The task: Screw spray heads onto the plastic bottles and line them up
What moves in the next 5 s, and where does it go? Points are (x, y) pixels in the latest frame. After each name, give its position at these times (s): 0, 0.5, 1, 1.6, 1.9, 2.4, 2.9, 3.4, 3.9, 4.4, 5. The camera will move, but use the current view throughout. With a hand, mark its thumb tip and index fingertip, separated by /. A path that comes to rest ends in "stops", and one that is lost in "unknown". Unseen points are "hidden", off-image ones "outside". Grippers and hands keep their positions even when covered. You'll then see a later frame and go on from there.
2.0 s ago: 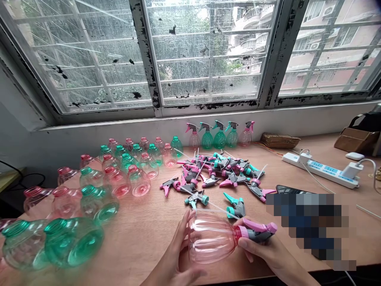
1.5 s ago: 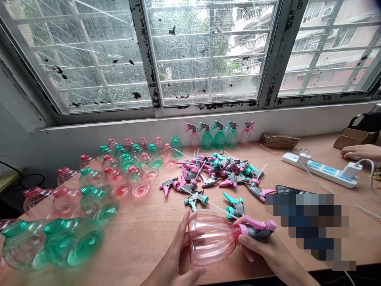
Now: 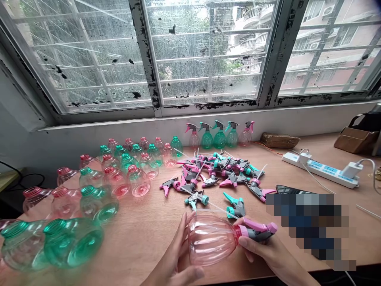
right hand: (238, 236)/(233, 233) (239, 238)/(233, 232) (239, 238)/(234, 235) (239, 239)/(233, 229) (240, 236)/(234, 229) (239, 235)/(234, 230) (239, 234)/(234, 232) (241, 235)/(235, 237) (240, 238)/(237, 239) (240, 237)/(237, 240) (240, 245)/(236, 240)

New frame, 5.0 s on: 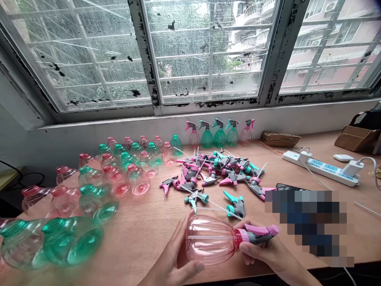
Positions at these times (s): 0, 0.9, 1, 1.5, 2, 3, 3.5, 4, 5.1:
pink ribbed plastic bottle: (210, 240) (209, 243) (208, 243) (211, 247) (238, 212) (204, 148) (196, 146) stops
pink and grey spray head: (258, 234) (259, 241) (258, 239) (252, 227) (287, 198) (205, 133) (196, 130) stops
left hand: (199, 265)/(191, 213) (198, 268)/(189, 213) (200, 270)/(193, 216) (205, 269)/(198, 225) (211, 276)/(193, 214) (202, 271)/(203, 225) (205, 273)/(205, 230) (206, 274)/(205, 230) (209, 278)/(207, 231)
right hand: (239, 244)/(236, 238) (236, 252)/(232, 237) (236, 252)/(233, 237) (236, 236)/(243, 253) (267, 209)/(269, 201) (203, 140)/(204, 138) (195, 137)/(196, 135) (192, 138)/(193, 135) (195, 143)/(196, 140)

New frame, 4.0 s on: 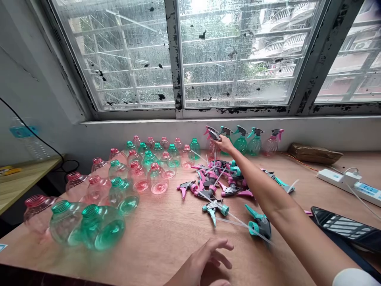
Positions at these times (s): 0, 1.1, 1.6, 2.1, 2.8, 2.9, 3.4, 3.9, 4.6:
pink ribbed plastic bottle: (158, 180) (158, 180) (159, 180) (160, 202) (176, 216) (176, 216) (206, 228) (227, 237) (230, 243)
pink and grey spray head: (236, 191) (236, 191) (236, 191) (236, 191) (302, 215) (322, 223) hidden hidden hidden
left hand: outside/(228, 241) outside/(229, 242) (169, 171)/(166, 159) (169, 193)/(166, 186) (191, 214)/(172, 191) (192, 215)/(170, 192) (209, 240)/(213, 213) (232, 261)/(232, 223) (234, 223)/(231, 197)
right hand: (212, 141)/(213, 139) (215, 147)/(216, 144) (245, 170)/(237, 160) unknown

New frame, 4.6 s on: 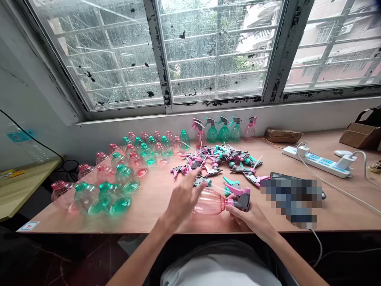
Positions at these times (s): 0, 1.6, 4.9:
pink ribbed plastic bottle: (209, 203) (208, 211) hidden
left hand: (206, 184)/(205, 168) (236, 155)/(237, 153) unknown
right hand: (225, 204)/(227, 202) (226, 208)/(227, 211) unknown

